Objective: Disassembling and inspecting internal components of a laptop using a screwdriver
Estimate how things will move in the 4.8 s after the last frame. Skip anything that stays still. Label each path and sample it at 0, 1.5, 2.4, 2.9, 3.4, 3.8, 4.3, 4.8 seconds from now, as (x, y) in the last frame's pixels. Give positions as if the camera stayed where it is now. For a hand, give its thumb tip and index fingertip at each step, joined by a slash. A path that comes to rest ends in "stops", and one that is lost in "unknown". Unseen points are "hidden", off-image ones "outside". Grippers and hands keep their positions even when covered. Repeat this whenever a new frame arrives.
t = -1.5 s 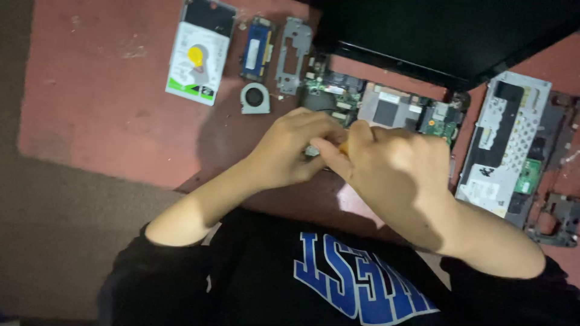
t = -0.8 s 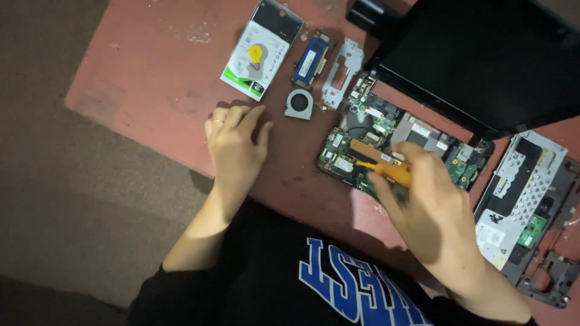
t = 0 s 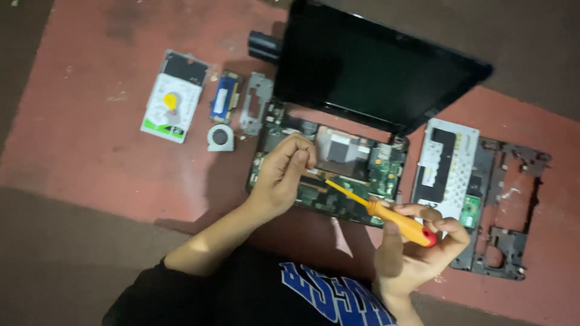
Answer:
yellow screwdriver with red cap: (385, 214) (410, 249) (322, 192) (299, 181) (294, 188) (292, 187) (299, 183) (290, 183)
left hand: (303, 151)/(312, 165) (344, 184)/(353, 185) (258, 204)/(252, 178) (256, 197)/(254, 177) (272, 199)/(268, 174) (270, 199)/(265, 173) (266, 185)/(264, 173) (266, 184)/(261, 172)
right hand: (391, 221)/(434, 227) (408, 256)/(463, 279) (314, 197)/(344, 172) (291, 188)/(311, 169) (282, 194)/(302, 179) (282, 192)/(305, 178) (288, 190)/(314, 176) (283, 192)/(297, 177)

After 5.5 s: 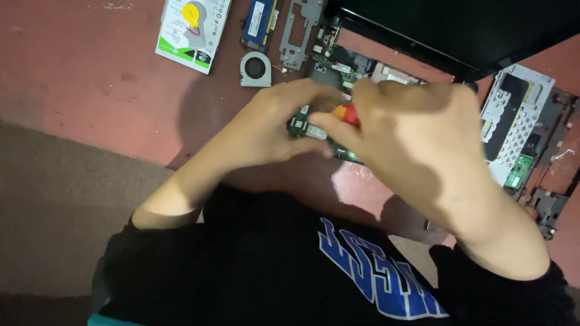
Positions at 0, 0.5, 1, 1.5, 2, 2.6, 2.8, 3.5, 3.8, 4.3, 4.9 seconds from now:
yellow screwdriver with red cap: (345, 114) (334, 125) (339, 124) (338, 119) (316, 133) (326, 121) (463, 131) (436, 190) (423, 201) stops
left hand: (334, 160)/(341, 99) (325, 130)/(352, 103) (334, 126)/(345, 116) (343, 132)/(346, 119) (323, 168)/(352, 105) (334, 113)/(327, 121) (328, 100)/(337, 92) (315, 96)/(320, 87) (323, 76)/(322, 73) (325, 98)/(333, 94) (336, 83)/(332, 85)
right hand: (314, 119)/(371, 103) (333, 141)/(356, 124) (378, 141)/(335, 121) (320, 154)/(378, 95) (301, 146)/(357, 127) (310, 129)/(364, 124) (472, 139)/(512, 117) (439, 162)/(464, 188) (397, 110)/(408, 97) (350, 90)/(327, 88) (343, 92)/(344, 88)

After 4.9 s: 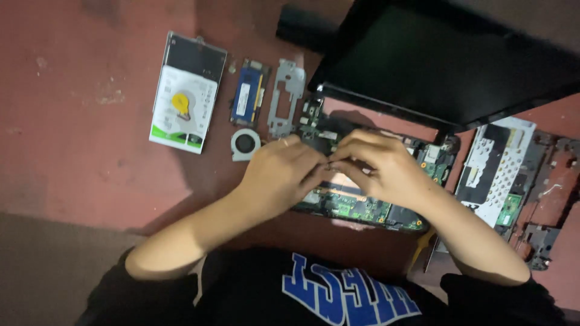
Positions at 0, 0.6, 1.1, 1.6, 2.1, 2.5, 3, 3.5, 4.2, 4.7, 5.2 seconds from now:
thin black antenna cable: (328, 163) (323, 169) (315, 172) (316, 169) (314, 171) (314, 171) (313, 172) (314, 168) (307, 178) (303, 171) (305, 173)
left hand: (326, 165)/(323, 166) (309, 161)/(314, 159) (300, 168)/(315, 158) (299, 164)/(313, 157) (300, 161)/(313, 156) (301, 160)/(312, 154) (303, 160)/(317, 154) (305, 163)/(318, 150) (304, 172)/(307, 116) (290, 147)/(298, 132) (289, 150)/(299, 140)
right hand: (334, 166)/(334, 164) (334, 173)/(338, 172) (325, 192)/(323, 187) (325, 193)/(322, 190) (322, 193)/(319, 189) (323, 192)/(320, 185) (319, 194)/(325, 189) (319, 196)/(325, 188) (311, 178)/(305, 166) (305, 188)/(307, 187) (308, 190)/(305, 186)

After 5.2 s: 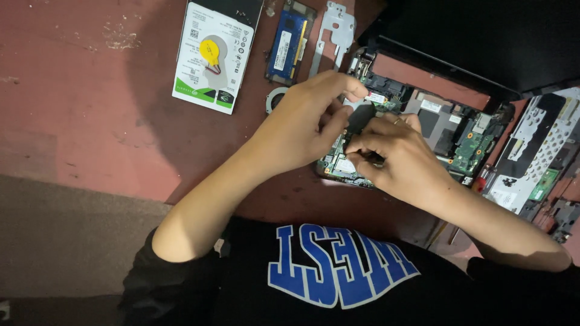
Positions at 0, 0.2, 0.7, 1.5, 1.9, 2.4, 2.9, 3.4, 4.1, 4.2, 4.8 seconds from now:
small silver cooling fan: (276, 100) (276, 100) (276, 100) (276, 100) (276, 100) (284, 104) (320, 120) (356, 114) (348, 110) stops
thin black antenna cable: (347, 141) (348, 141) (347, 142) (362, 139) (370, 137) stops
left hand: (346, 114)/(361, 101) (344, 109)/(360, 101) (345, 111)/(360, 103) (350, 98)/(361, 91) (208, 67)/(198, 43) (298, 136)/(277, 85) (334, 145)/(326, 94) (339, 108)/(385, 102) (218, 83)/(226, 65) (228, 110)/(228, 90) (268, 93)/(261, 99)
right hand: (350, 160)/(347, 155) (351, 161)/(352, 158) (351, 158)/(351, 158) (358, 146)/(363, 163) (401, 161)/(405, 136) (442, 158)/(448, 147) (447, 142)/(452, 126) (378, 141)/(380, 118) (347, 168)/(352, 110) (344, 162)/(353, 108) (346, 153)/(352, 114)

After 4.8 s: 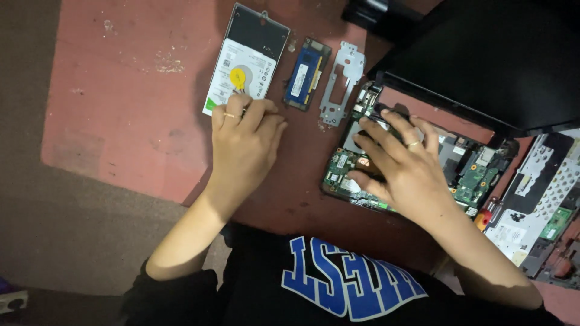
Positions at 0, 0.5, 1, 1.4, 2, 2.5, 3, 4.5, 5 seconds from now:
small silver cooling fan: (353, 138) (366, 136) (365, 139) (401, 130) (412, 163) (405, 168) stops
left hand: (284, 117)/(277, 121) (306, 141)/(304, 140) (275, 134)/(270, 134) (284, 140)/(282, 142) (297, 133)/(300, 131) (345, 141)/(353, 131) (374, 123)/(373, 124) (362, 133)/(372, 121) (367, 131)/(366, 124)
right hand: (351, 174)/(358, 139) (395, 143)/(400, 128) (374, 141)/(381, 128) (415, 128)/(417, 113) (428, 161)/(424, 150) (420, 163)/(419, 156) stops

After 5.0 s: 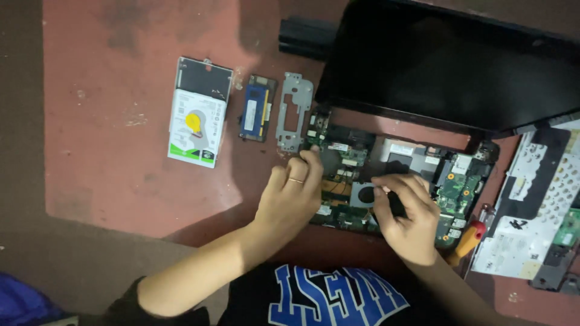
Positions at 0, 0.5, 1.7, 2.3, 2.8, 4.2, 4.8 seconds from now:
yellow screwdriver with red cap: (465, 245) (465, 245) (465, 245) (465, 245) (465, 245) (518, 276) (463, 243)
small silver cooling fan: (364, 195) (365, 195) (368, 198) (304, 167) (301, 165) (333, 174) hidden
left hand: (310, 160)/(310, 153) (309, 167)/(316, 154) (277, 170)/(286, 160) (256, 175)/(274, 169) (232, 165)/(237, 158) (326, 163)/(331, 177) (337, 194)/(342, 192)
right hand: (377, 186)/(373, 182) (378, 186)/(374, 181) (390, 194)/(388, 187) (328, 157)/(326, 154) (327, 155)/(324, 151) (523, 280)/(545, 235) (475, 260)/(562, 249)

